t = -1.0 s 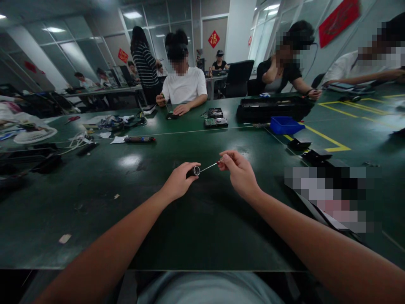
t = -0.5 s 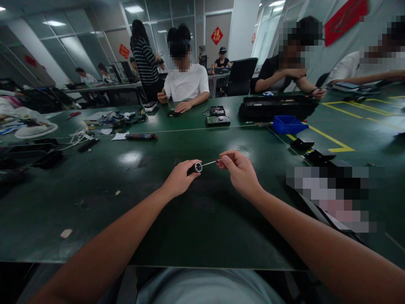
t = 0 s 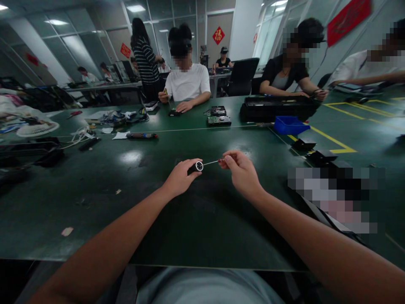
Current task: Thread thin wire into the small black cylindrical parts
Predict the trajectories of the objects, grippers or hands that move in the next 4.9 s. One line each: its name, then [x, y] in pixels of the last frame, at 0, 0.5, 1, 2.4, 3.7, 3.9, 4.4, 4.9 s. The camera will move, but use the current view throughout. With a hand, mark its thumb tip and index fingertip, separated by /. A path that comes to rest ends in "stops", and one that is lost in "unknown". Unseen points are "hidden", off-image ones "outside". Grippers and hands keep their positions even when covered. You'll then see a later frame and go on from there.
right hand: [225, 156]/[223, 156] [218, 157]/[228, 172] [217, 165]/[215, 164] [228, 150]/[226, 157] [219, 157]/[221, 165] [221, 159]/[219, 162] [219, 159]/[216, 163] [227, 151]/[222, 156]

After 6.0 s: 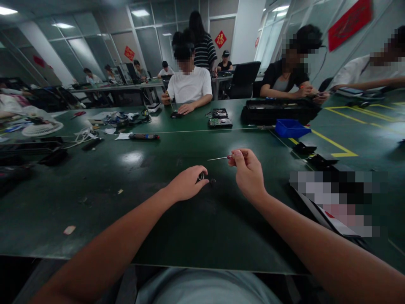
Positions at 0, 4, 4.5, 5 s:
thin red-handled screwdriver: [223, 158] [218, 166] stops
small black cylindrical part: hidden [41, 180] [109, 157] [196, 165]
left hand: [208, 180]/[208, 176] [44, 177]/[43, 167] [110, 154]/[112, 143] [196, 173]/[203, 160]
right hand: [236, 150]/[232, 154] [226, 156]/[223, 163] stops

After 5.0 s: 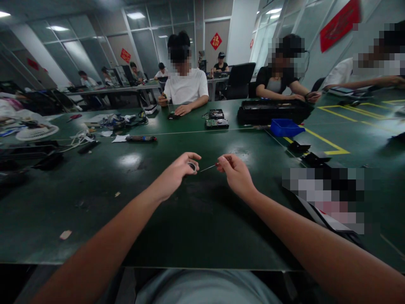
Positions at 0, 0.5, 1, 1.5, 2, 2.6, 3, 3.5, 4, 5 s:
thin red-handled screwdriver: [213, 166] [211, 176] [211, 166] [211, 168] [209, 168] [209, 170] [210, 171] [214, 165] [213, 166] [212, 169]
right hand: [219, 158]/[218, 162] [215, 161]/[215, 168] [218, 160]/[216, 160] [214, 158]/[221, 176] [212, 165]/[214, 168] [214, 164]/[210, 166] [216, 163]/[211, 164] [224, 154]/[220, 161] [219, 158]/[217, 161] [219, 160]/[213, 163]

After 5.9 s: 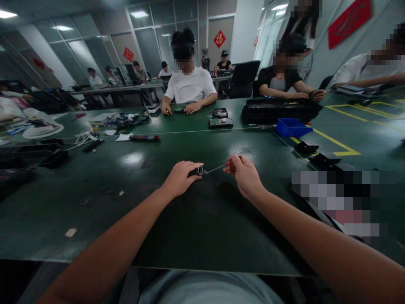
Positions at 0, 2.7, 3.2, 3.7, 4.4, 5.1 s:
small black cylindrical part: hidden hidden [41, 182] [69, 168] [176, 154] [201, 164]

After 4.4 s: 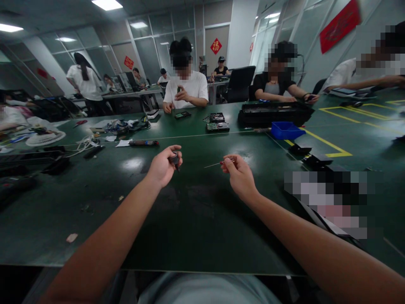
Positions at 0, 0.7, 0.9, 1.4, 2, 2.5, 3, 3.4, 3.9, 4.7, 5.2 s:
thin red-handled screwdriver: [218, 164] [216, 174] [220, 165] [216, 164] [216, 164] [216, 166] [215, 169] [215, 169] [217, 169] [216, 167] [213, 169]
small black cylindrical part: [174, 160] [198, 168] [198, 170] [198, 170] [197, 170] stops
left hand: [176, 155]/[179, 148] [204, 174]/[204, 164] [204, 176]/[205, 162] [203, 176]/[204, 163] [202, 176]/[204, 163] [203, 178]/[205, 166] [202, 178]/[204, 166] stops
right hand: [226, 158]/[223, 159] [224, 158]/[223, 167] [233, 155]/[228, 158] [226, 158]/[223, 159] [224, 159]/[222, 159] [220, 160]/[221, 165] [221, 162]/[218, 165] [223, 161]/[218, 158] [226, 156]/[221, 164] [223, 158]/[220, 164] [217, 166]/[217, 168]

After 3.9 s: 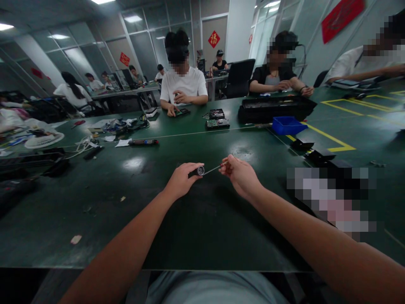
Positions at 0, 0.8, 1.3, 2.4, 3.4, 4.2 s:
thin red-handled screwdriver: [218, 167] [216, 165] [214, 167] [216, 166] [222, 156] [223, 158]
small black cylindrical part: [197, 171] [198, 172] [197, 172] [198, 171] [197, 165] [213, 173]
left hand: [200, 176]/[204, 165] [202, 178]/[205, 166] [200, 177]/[203, 165] [202, 178]/[204, 165] [202, 168]/[201, 160] [218, 178]/[217, 175]
right hand: [227, 154]/[222, 162] [223, 156]/[221, 162] [218, 164]/[218, 166] [222, 160]/[219, 163] [232, 152]/[227, 152] [234, 152]/[228, 154]

